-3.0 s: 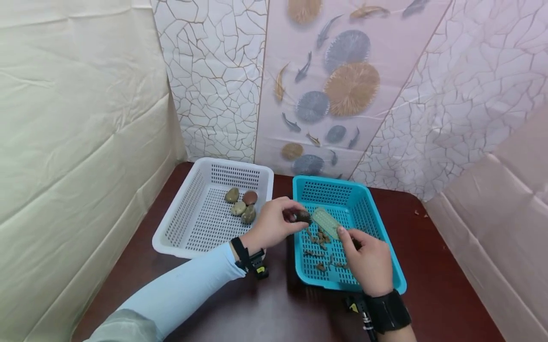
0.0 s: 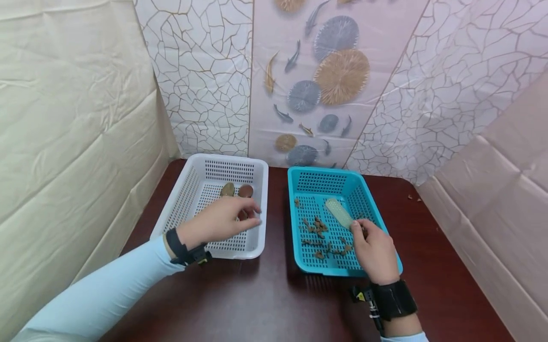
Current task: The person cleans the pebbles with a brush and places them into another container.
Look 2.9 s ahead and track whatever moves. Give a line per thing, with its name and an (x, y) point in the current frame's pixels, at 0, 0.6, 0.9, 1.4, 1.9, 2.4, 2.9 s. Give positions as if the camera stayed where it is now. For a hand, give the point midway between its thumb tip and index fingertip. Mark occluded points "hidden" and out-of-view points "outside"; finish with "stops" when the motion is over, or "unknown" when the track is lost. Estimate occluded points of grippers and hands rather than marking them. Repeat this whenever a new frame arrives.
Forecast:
light green brush: (344, 218) (329, 227) (330, 222) (327, 215) (239, 183) (202, 208) hidden
left hand: (269, 219) (330, 217) (324, 207) (324, 208) (248, 179) (216, 200) unknown
right hand: (357, 221) (345, 231) (347, 226) (333, 237) (326, 235) (319, 238) unknown

